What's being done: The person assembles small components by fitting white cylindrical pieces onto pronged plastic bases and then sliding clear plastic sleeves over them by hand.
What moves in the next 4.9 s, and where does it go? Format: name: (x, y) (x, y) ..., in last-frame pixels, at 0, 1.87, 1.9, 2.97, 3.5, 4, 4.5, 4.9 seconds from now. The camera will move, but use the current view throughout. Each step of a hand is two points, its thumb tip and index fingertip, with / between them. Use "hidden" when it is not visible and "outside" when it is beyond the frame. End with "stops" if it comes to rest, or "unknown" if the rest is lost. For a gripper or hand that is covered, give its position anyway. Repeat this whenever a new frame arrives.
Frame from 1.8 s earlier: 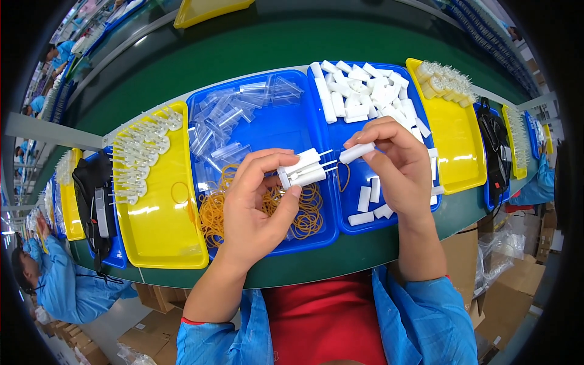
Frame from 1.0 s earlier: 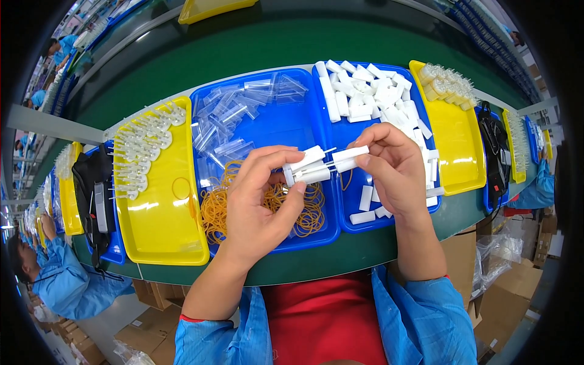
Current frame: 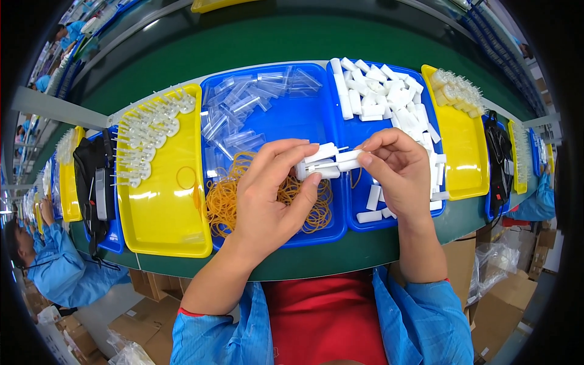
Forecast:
pronged plastic base with white pieces: (318, 162) (329, 166) (329, 165) (240, 134) (259, 145) (292, 154) (299, 158) (299, 156)
white cylindrical piece: (350, 160) (334, 167) (334, 167) hidden hidden hidden hidden hidden
clear plastic sleeve: (308, 78) (308, 78) (308, 78) (308, 78) (308, 99) (337, 139) (344, 144) (353, 148)
left hand: (316, 178)/(316, 148) (323, 184)/(325, 145) (322, 184)/(325, 145) (206, 133)/(243, 115) (235, 136)/(264, 128) (305, 175)/(295, 134) (309, 176)/(293, 139) (306, 174)/(286, 140)
right hand: (361, 157)/(365, 146) (337, 184)/(333, 161) (336, 185)/(333, 161) (315, 159)/(311, 143) (326, 113)/(319, 97) (358, 141)/(344, 124) (363, 151)/(361, 129) (364, 156)/(366, 137)

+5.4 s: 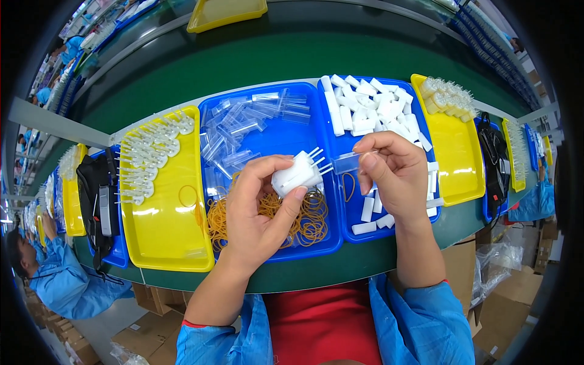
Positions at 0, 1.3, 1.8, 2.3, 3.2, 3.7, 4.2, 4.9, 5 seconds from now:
clear plastic sleeve: (349, 162) (350, 160) (345, 161) (341, 163) (334, 171) (327, 174) (325, 174) (321, 176) (320, 175)
left hand: (301, 192)/(287, 163) (299, 190)/(296, 168) (299, 191)/(294, 169) (297, 189)/(294, 169) (302, 192)/(298, 171) (299, 194)/(296, 175) stops
right hand: (359, 160)/(354, 148) (351, 169)/(349, 149) (350, 169)/(348, 149) (352, 162)/(345, 146) (340, 171)/(333, 158) (337, 171)/(330, 159) (338, 170)/(331, 157) (335, 176)/(330, 160) (334, 176)/(329, 162)

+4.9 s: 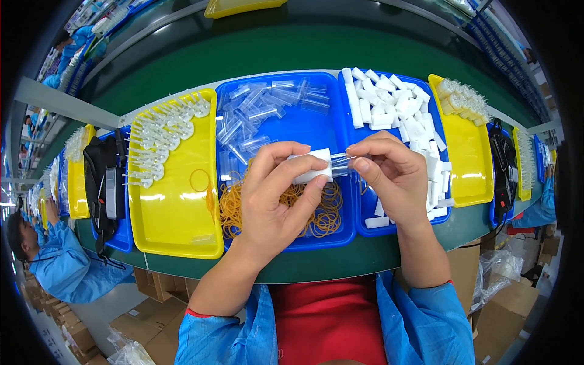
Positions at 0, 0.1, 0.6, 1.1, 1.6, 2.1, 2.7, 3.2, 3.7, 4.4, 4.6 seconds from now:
pronged plastic base with white pieces: (311, 167) (310, 167) (308, 168) (309, 167) (313, 167) (315, 164) (313, 163) (313, 166) (306, 162) (322, 174) (326, 176)
clear plastic sleeve: (344, 164) (343, 164) (341, 165) (341, 162) (347, 161) (347, 163) (344, 166) (344, 166) (341, 146) (330, 148) (336, 147)
left hand: (320, 181)/(318, 164) (319, 181)/(317, 163) (320, 179)/(318, 165) (320, 178)/(317, 162) (324, 180)/(318, 164) (325, 180)/(318, 166) (322, 183)/(318, 167) (323, 184)/(315, 168) (321, 178)/(297, 149) (330, 189)/(300, 142) (314, 187)/(301, 140)
right hand: (355, 167)/(351, 150) (353, 167)/(349, 152) (352, 167)/(346, 151) (350, 165)/(346, 150) (349, 168)/(352, 149) (354, 166)/(356, 148) (353, 171)/(358, 153) (352, 171)/(354, 154) (349, 165)/(363, 123) (316, 193)/(336, 132) (315, 194)/(341, 130)

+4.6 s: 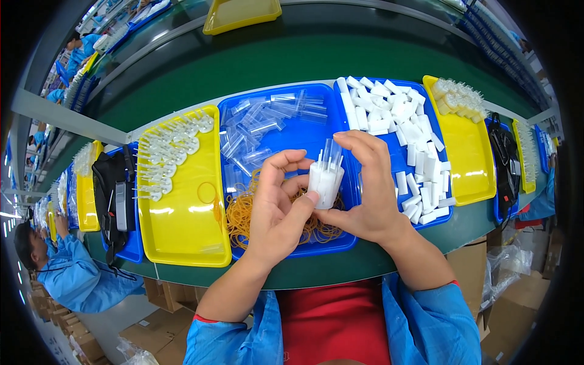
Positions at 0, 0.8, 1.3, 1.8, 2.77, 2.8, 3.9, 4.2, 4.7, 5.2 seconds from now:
pronged plastic base with white pieces: (325, 183) (326, 174) (329, 171) (330, 171) (331, 169) (331, 169) (328, 170) (327, 172) (317, 169) (311, 165)
clear plastic sleeve: (333, 155) (335, 155) (339, 163) (344, 169) (344, 167) (344, 167) (334, 172) (332, 174) (325, 174) (318, 171)
left hand: (315, 195)/(300, 151) (313, 186)/(308, 156) (314, 185)/(307, 157) (307, 181)/(306, 155) (317, 188)/(300, 150) (316, 187)/(301, 150) (315, 190)/(303, 153) (309, 183)/(310, 155) (308, 182)/(307, 150) (300, 177)/(296, 146)
right hand: (316, 201)/(335, 140) (325, 194)/(338, 139) (329, 193)/(340, 152) (322, 198)/(339, 148) (351, 169)/(353, 156) (351, 169)/(353, 156) (326, 194)/(337, 151) (325, 194)/(337, 153) (365, 171)/(368, 154) (382, 204)/(378, 185)

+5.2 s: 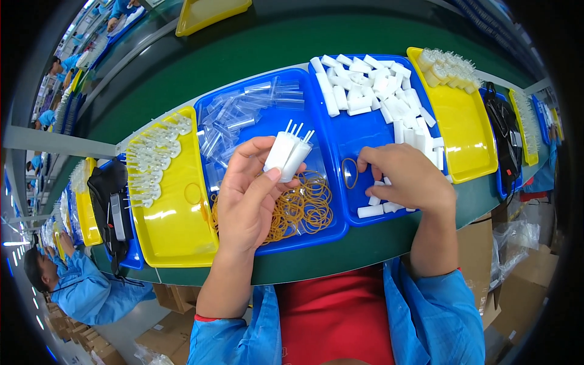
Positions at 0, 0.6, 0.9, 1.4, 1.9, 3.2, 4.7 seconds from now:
pronged plastic base with white pieces: (287, 155) (271, 152) (256, 146) (275, 154) (281, 157) (285, 169) (282, 168)
clear plastic sleeve: (296, 161) (279, 157) (263, 151) hidden hidden hidden hidden
clear plastic sleeve: (289, 103) (289, 103) (300, 113) (322, 136) (321, 142) (318, 152) (316, 150)
left hand: (276, 170)/(271, 137) (250, 163)/(252, 137) (237, 159)/(236, 137) (270, 174)/(265, 148) (271, 176)/(273, 153) (298, 181)/(282, 162) (289, 175)/(285, 159)
right hand: (374, 187)/(366, 168) (352, 119)/(341, 104) (297, 113)/(286, 96) (339, 138)/(324, 118) (340, 142)/(330, 128) (337, 152)/(330, 129) (331, 155)/(324, 133)

